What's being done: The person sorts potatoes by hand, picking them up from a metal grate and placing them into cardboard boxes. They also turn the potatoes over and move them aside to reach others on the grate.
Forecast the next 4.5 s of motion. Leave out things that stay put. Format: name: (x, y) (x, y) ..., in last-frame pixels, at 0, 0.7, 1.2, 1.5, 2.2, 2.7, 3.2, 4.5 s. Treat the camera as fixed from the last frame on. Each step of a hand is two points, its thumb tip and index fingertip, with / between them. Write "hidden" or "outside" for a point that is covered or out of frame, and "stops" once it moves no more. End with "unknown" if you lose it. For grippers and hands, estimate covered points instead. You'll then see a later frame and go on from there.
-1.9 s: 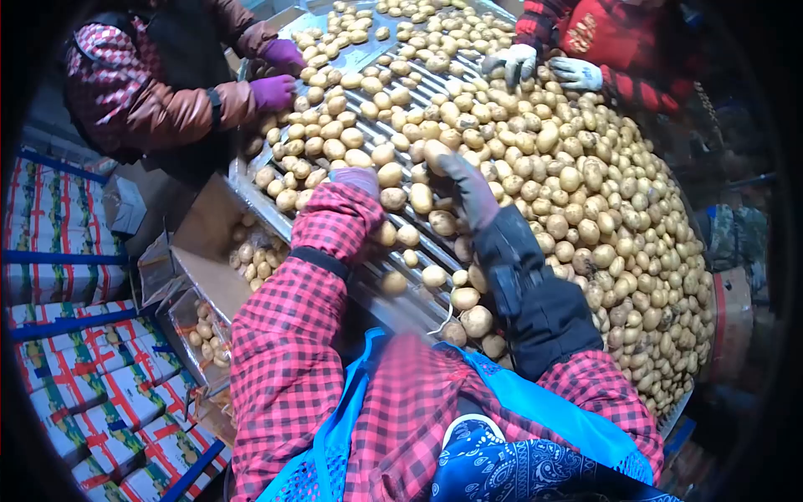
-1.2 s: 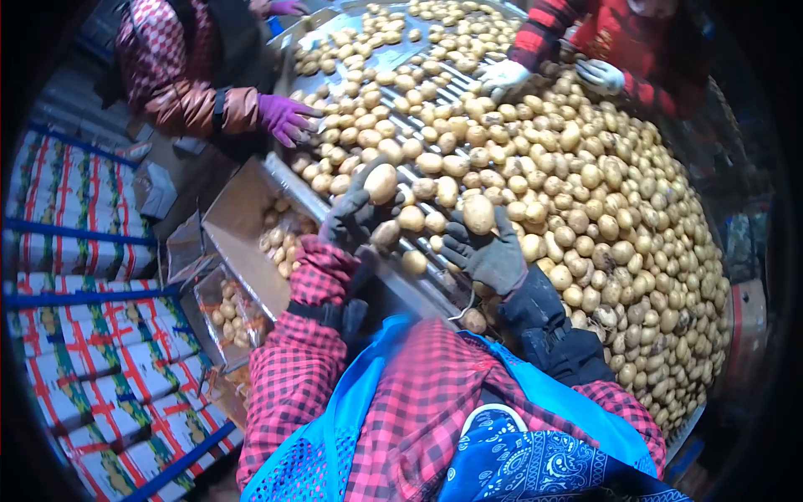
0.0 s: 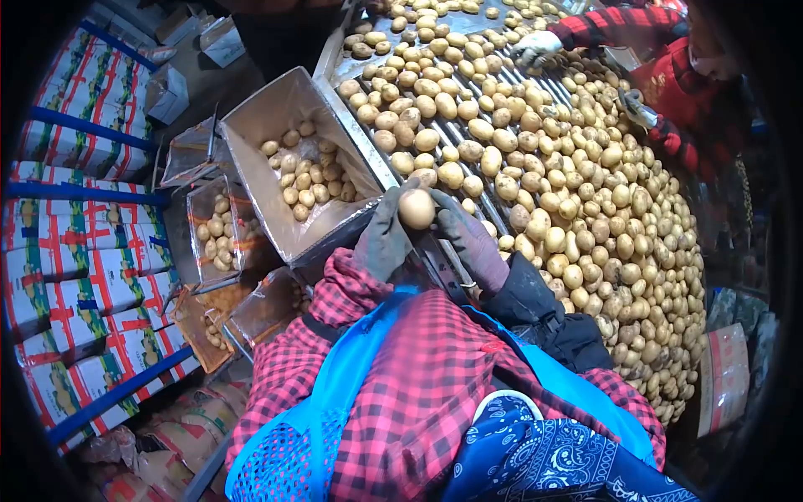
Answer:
large tan potato: (417, 208) (376, 229) (201, 306) hidden hidden hidden hidden hidden
left hand: (396, 201)/(411, 181) (339, 201)/(383, 193) (196, 302)/(199, 288) (327, 190)/(310, 173) (482, 152)/(480, 122) (461, 197)/(465, 174) (424, 157)/(452, 151) (460, 198)/(472, 170)
right hand: (444, 210)/(425, 196) (453, 220)/(428, 214) (450, 222)/(430, 226) (495, 194)/(512, 164) (523, 106)/(540, 99) (469, 103)/(464, 92) (460, 143)/(458, 119) (552, 124)/(547, 110)

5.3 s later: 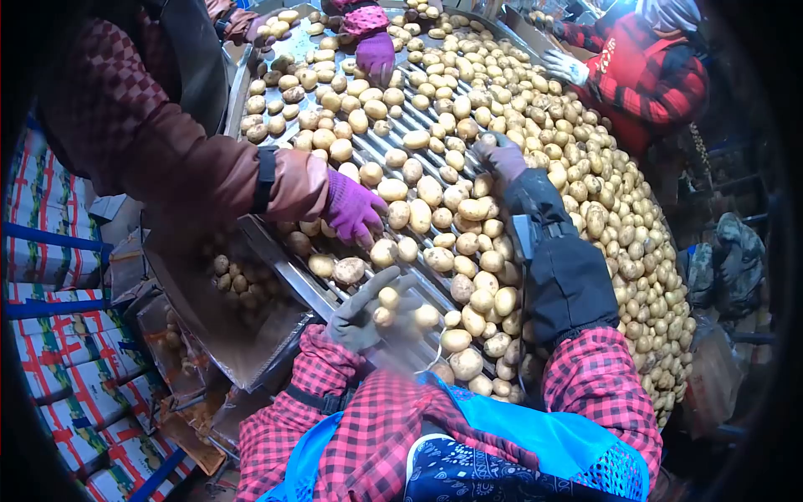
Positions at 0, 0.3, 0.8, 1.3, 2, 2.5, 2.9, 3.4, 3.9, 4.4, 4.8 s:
handful of small potatoes: (386, 306) (387, 303) (381, 306) (188, 354) hidden hidden hidden hidden hidden hidden hidden
small yellow potato: hidden (455, 165) (394, 290) hidden hidden hidden hidden hidden hidden hidden hidden
left hand: (369, 297)/(392, 269) (364, 281)/(396, 264) (382, 309)/(386, 270) (166, 345)/(176, 328) (340, 329)/(338, 303) unknown
right hand: (474, 143)/(475, 137) (502, 146)/(461, 146) (385, 305)/(374, 278) (422, 326)/(417, 307) (490, 345)/(529, 333) (485, 419)/(503, 396) (475, 337)/(480, 309) (447, 394)/(441, 359) (450, 310)/(439, 258) (428, 210)/(433, 177) (500, 308)/(519, 261)

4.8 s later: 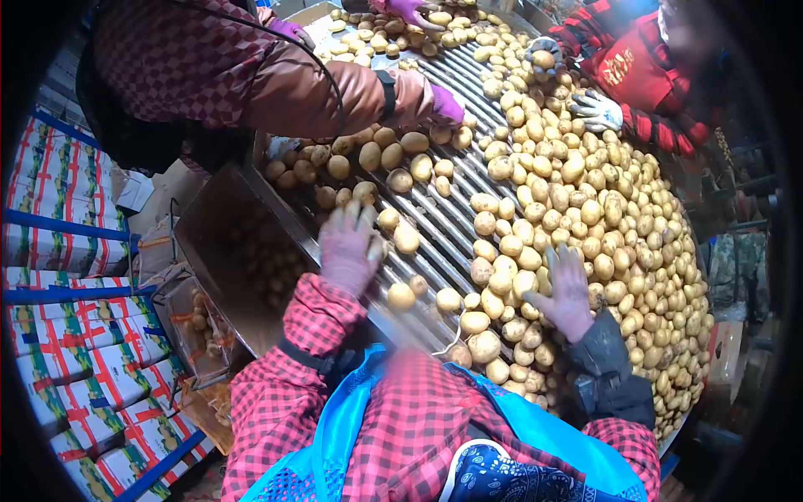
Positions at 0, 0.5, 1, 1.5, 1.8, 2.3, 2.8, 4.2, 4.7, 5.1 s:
round yellow potato: hidden (373, 202) (408, 318) (376, 275) (417, 288) hidden hidden hidden hidden hidden
left hand: (380, 245)/(372, 208) (389, 222)/(368, 173) (421, 335)/(417, 286) (356, 272)/(392, 267) (392, 293)/(421, 291) (344, 292)/(330, 261) (456, 280)/(449, 238) (337, 275)/(381, 255) (245, 284)/(247, 275) (316, 286)/(325, 258)
right hand: (523, 297)/(543, 249) (470, 252)/(487, 221) (412, 302)/(403, 317) (428, 296)/(441, 250) (412, 309)/(422, 256) (543, 201)/(583, 193) (477, 146)/(501, 128) (406, 250)/(379, 250) (391, 219)/(402, 188) (385, 184)/(388, 157)

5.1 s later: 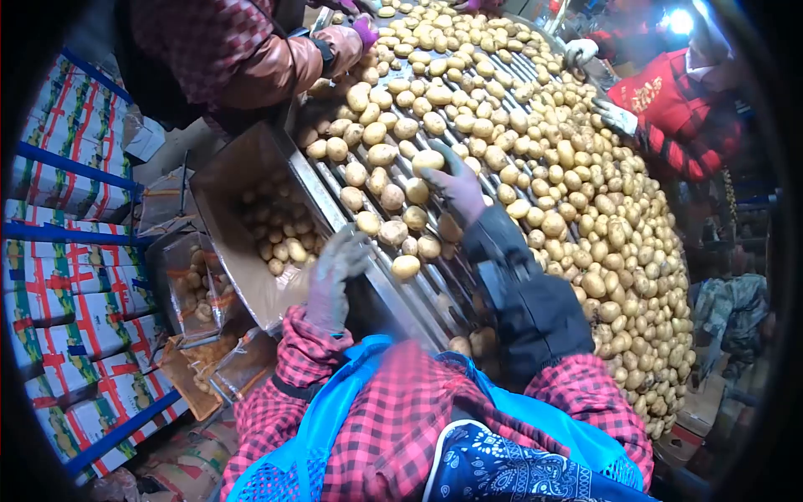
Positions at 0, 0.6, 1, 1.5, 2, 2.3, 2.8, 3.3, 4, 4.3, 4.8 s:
oval yellow potato: (428, 162) (316, 248) hidden hidden hidden hidden hidden hidden hidden hidden hidden
round yellow potato: hidden hidden hidden (522, 201) (436, 270) hidden hidden hidden hidden hidden hidden
large tan potato: hidden hidden hidden hidden hidden hidden hidden hidden hidden (462, 197) (493, 196)
left hand: (339, 255)/(348, 229) (299, 231)/(317, 222) (361, 265)/(349, 229) (407, 213)/(405, 178) (444, 271)/(450, 237) (294, 247)/(273, 220) (408, 232)/(404, 193) (397, 231)/(397, 211) (479, 335)/(496, 303) (471, 321)/(482, 300) (409, 162)/(408, 142)
right hand: (423, 169)/(426, 144) (470, 304)/(479, 263) (526, 225)/(551, 207) (518, 210)/(517, 190) (473, 283)/(442, 253) (520, 261)/(547, 236) (446, 151)/(464, 133) (468, 236)/(478, 199) (527, 321)/(565, 290) (506, 207)/(534, 183) (511, 332)/(523, 309)

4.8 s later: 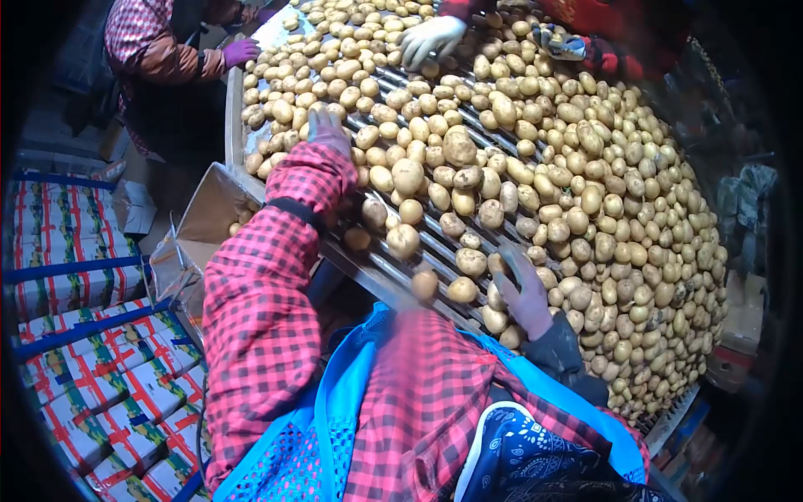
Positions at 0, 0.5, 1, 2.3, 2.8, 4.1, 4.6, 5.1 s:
large tan potato: (459, 148) (459, 148) (459, 148) (480, 173) (290, 286) hidden hidden hidden
oval yellow potato: hidden hidden hidden (406, 185) (292, 329) hidden hidden hidden
large round potato: hidden hidden hidden hidden hidden (389, 224) (350, 266) (321, 321)
left hand: (344, 148)/(339, 130) (353, 149)/(349, 142) (212, 312)/(180, 311) (422, 189)/(424, 167) (255, 307)/(275, 286) (365, 216)/(383, 187) (319, 239)/(357, 222) (289, 295)/(319, 272)
right hand: (496, 279)/(503, 251) (454, 186)/(465, 150) (456, 141)/(458, 114) (452, 186)/(466, 152) (313, 325)/(282, 278) (502, 236)/(513, 201) (451, 193)/(461, 153) (336, 300)/(313, 250)

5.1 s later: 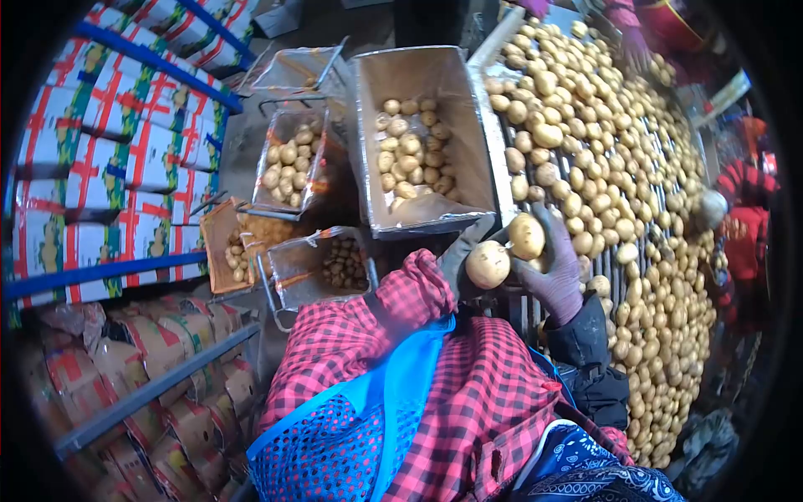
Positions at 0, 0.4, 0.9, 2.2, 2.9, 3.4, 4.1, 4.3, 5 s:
large round potato: (487, 264) (319, 217) hidden hidden hidden hidden hidden hidden hidden
oval yellow potato: (526, 235) (344, 177) hidden hidden hidden hidden hidden hidden hidden
long yellow potato: hidden hidden hidden (625, 252) (614, 265) (539, 251) (540, 263) (514, 251) hidden
left hand: (487, 217)/(528, 227) (281, 186)/(315, 164) (416, 159)/(414, 139) (607, 258)/(610, 254) (548, 196)/(558, 184) (518, 213)/(548, 231) (535, 264)/(551, 245) (509, 229)/(528, 239) (235, 207)/(230, 202)
right hand: (514, 259)/(538, 208) (411, 217)/(415, 149) (534, 381)/(573, 356) (619, 261)/(634, 250) (612, 282)/(606, 260) (545, 277)/(568, 237) (599, 293)/(623, 276) (602, 296)/(621, 277) (545, 342)/(572, 309)

